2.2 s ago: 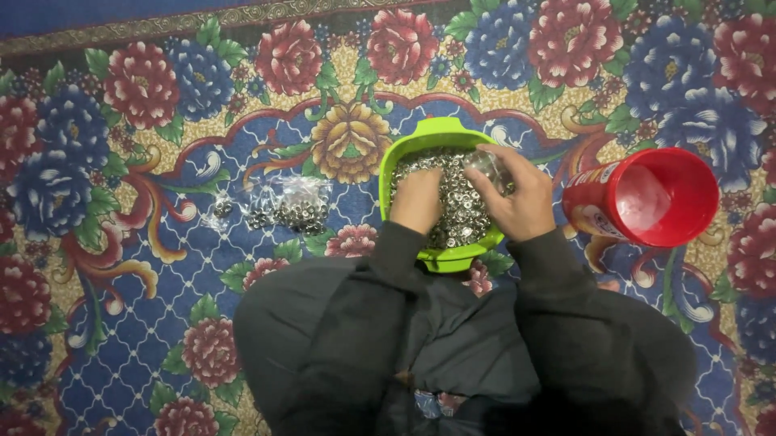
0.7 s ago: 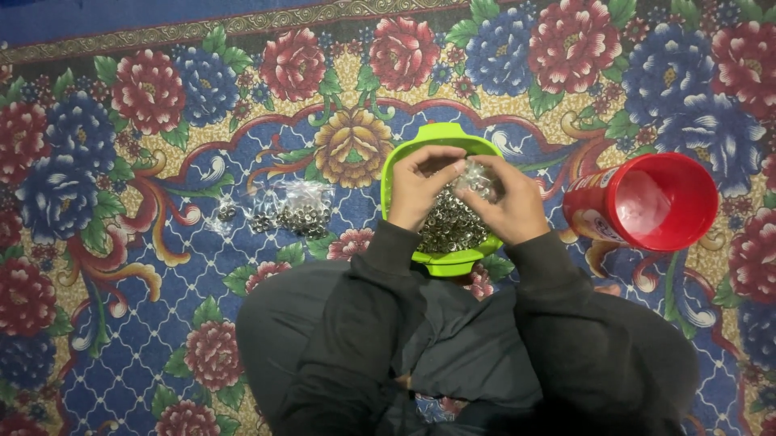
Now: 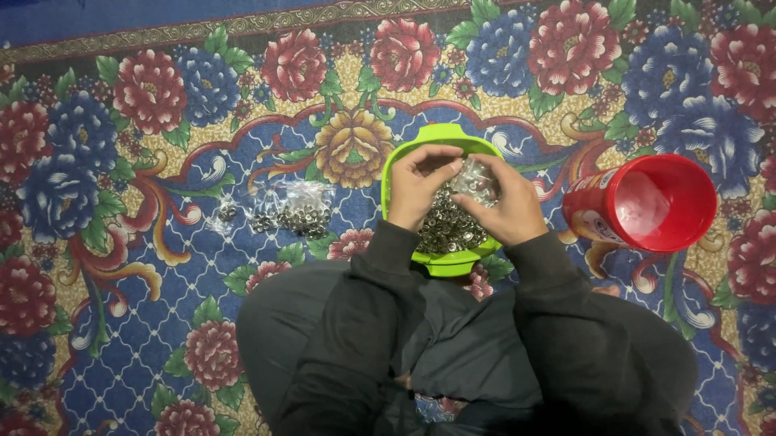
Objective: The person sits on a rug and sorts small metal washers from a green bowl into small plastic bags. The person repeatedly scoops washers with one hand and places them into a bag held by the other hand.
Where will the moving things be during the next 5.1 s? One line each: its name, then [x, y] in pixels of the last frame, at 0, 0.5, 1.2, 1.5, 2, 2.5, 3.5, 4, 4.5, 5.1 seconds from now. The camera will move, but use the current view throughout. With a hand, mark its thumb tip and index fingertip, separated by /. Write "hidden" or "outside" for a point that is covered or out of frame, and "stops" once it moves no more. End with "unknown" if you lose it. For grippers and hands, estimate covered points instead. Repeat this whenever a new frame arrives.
small clear plastic bag: [474, 180] [479, 180] [493, 164] [494, 163] [495, 163] [495, 165] [489, 169] [473, 178] [468, 177] [448, 190]
left hand: [463, 164]/[459, 149] [471, 168]/[466, 154] [441, 215]/[439, 192] [437, 209]/[441, 197] [461, 202]/[462, 187] [455, 187]/[458, 179] [443, 166]/[444, 161] [462, 162]/[464, 166] [453, 205]/[454, 155] [441, 205]/[443, 179]
right hand: [456, 200]/[472, 157] [462, 194]/[471, 162] [476, 173]/[488, 147] [477, 172]/[489, 149] [479, 171]/[489, 150] [480, 172]/[490, 151] [474, 178]/[484, 157] [465, 189]/[471, 169] [461, 186]/[463, 156] [458, 190]/[455, 169]

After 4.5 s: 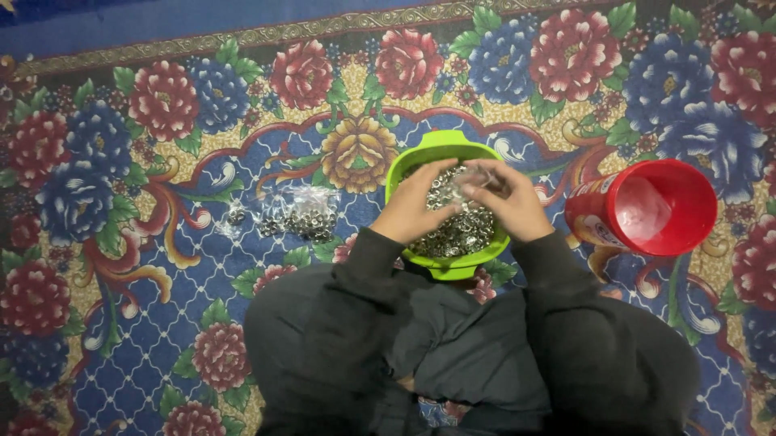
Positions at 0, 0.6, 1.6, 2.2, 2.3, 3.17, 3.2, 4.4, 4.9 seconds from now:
small clear plastic bag: [470, 182] [451, 194] [438, 189] [440, 188] [440, 188] [441, 190] [441, 190] [444, 188] [437, 183]
left hand: [455, 209]/[457, 160] [444, 209]/[446, 184] [455, 198]/[444, 172] [451, 196]/[443, 170] [452, 197]/[445, 172] [451, 199]/[446, 174] [450, 199]/[446, 173] [448, 201]/[450, 176] [447, 194]/[443, 172]
right hand: [463, 191]/[465, 161] [460, 194]/[458, 173] [468, 222]/[460, 203] [461, 224]/[456, 212] [463, 223]/[458, 214] [466, 222]/[461, 216] [467, 222]/[461, 216] [466, 184]/[469, 175] [476, 216]/[472, 201]

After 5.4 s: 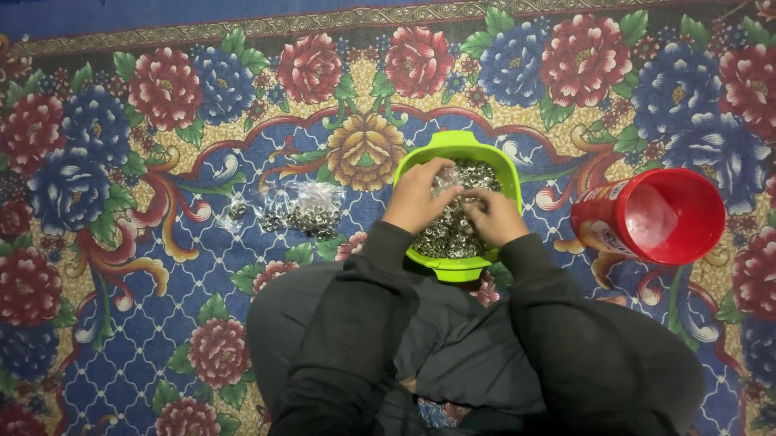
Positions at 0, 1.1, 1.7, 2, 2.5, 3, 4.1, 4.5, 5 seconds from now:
small clear plastic bag: [446, 179] [445, 179] [446, 179] [447, 178] [447, 178] [455, 184] [479, 184] stops
right hand: [466, 208]/[459, 197] [472, 207]/[466, 187] [451, 243]/[452, 230] [456, 229]/[457, 224] [460, 213]/[456, 208] [475, 185]/[471, 173] [497, 180]/[503, 163] stops

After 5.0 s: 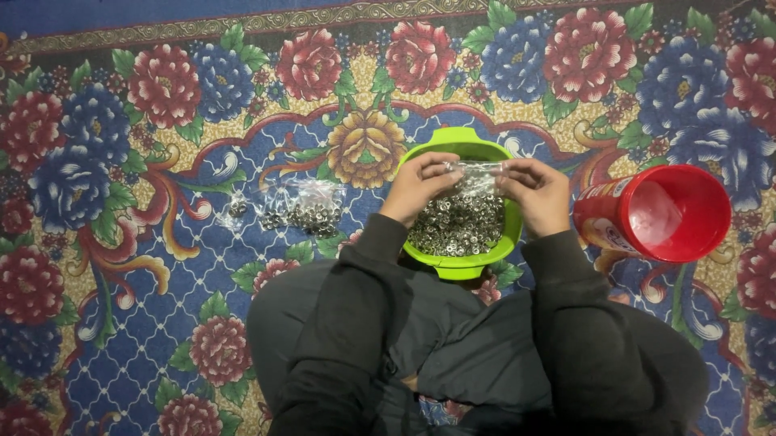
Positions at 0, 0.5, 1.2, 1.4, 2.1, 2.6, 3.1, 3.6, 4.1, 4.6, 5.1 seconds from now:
small clear plastic bag: [480, 180] [475, 180] [469, 183] [466, 187] [450, 168] [446, 163] [450, 169] [463, 182] [447, 162] stops
left hand: [460, 177]/[457, 155] [447, 166]/[456, 153] [473, 200]/[480, 157] [481, 201]/[481, 167] [469, 178]/[457, 152] [465, 168]/[450, 146] [467, 178]/[457, 155] [473, 193]/[472, 167] [464, 166]/[453, 148] stops
right hand: [495, 179]/[503, 161] [494, 178]/[502, 162] [482, 179]/[487, 170] [485, 183]/[485, 170] [488, 177]/[488, 175] [470, 221]/[466, 215] [480, 184]/[481, 179] [488, 170]/[489, 169] [465, 228]/[466, 201] [473, 210]/[469, 190] [471, 216]/[470, 202]

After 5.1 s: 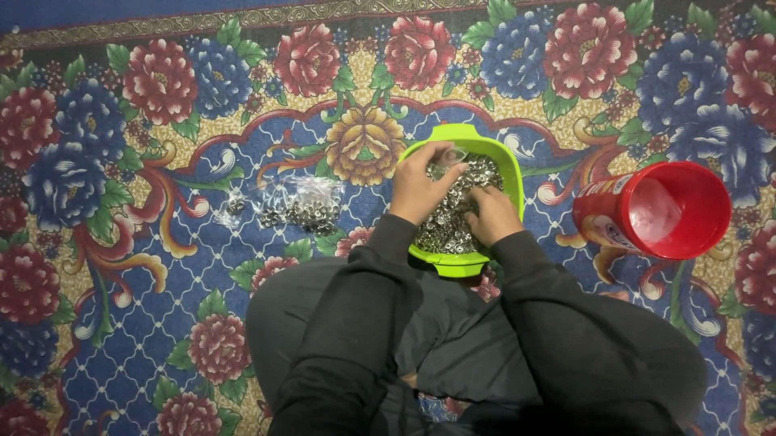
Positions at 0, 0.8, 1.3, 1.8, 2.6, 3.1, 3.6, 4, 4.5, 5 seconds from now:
small clear plastic bag: [447, 160] [448, 162] [448, 164] [464, 178] [458, 170] [439, 157] [437, 156] [436, 154] [484, 169] [510, 166]
left hand: [463, 166]/[453, 148] [462, 168]/[452, 150] [463, 170]/[452, 150] [472, 192]/[469, 166] [468, 176]/[465, 156] [442, 152]/[444, 134] [435, 146]/[436, 131] [432, 144]/[434, 129] [473, 169]/[473, 146] [457, 243]/[463, 201]
right hand: [470, 214]/[469, 200] [473, 190]/[474, 183] [475, 183]/[482, 175] [494, 165]/[499, 160] [492, 170]/[498, 160] [459, 221]/[457, 208] [466, 191]/[456, 189] [467, 211]/[465, 190] [476, 183]/[480, 158] [490, 169]/[502, 151]

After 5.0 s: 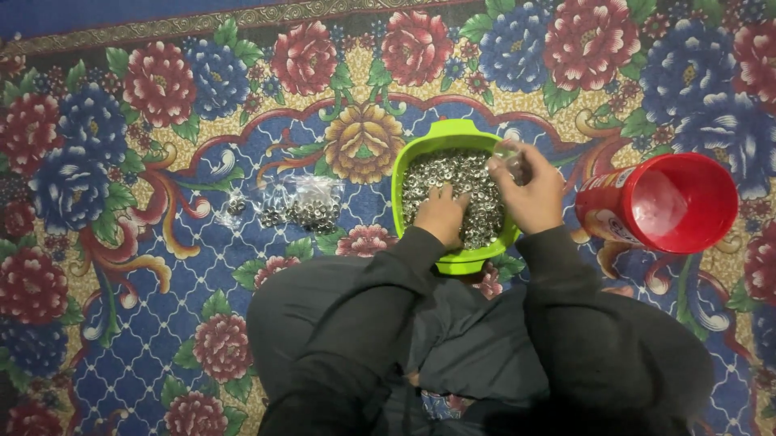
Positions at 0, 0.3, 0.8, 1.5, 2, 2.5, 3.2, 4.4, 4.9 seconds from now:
left hand: [458, 240]/[464, 197] [454, 224]/[469, 203] [478, 240]/[490, 211] [449, 181]/[448, 175] [453, 207]/[464, 191] [457, 215]/[458, 204] [453, 177]/[454, 180] [464, 188]/[464, 185] [456, 156]/[458, 152]

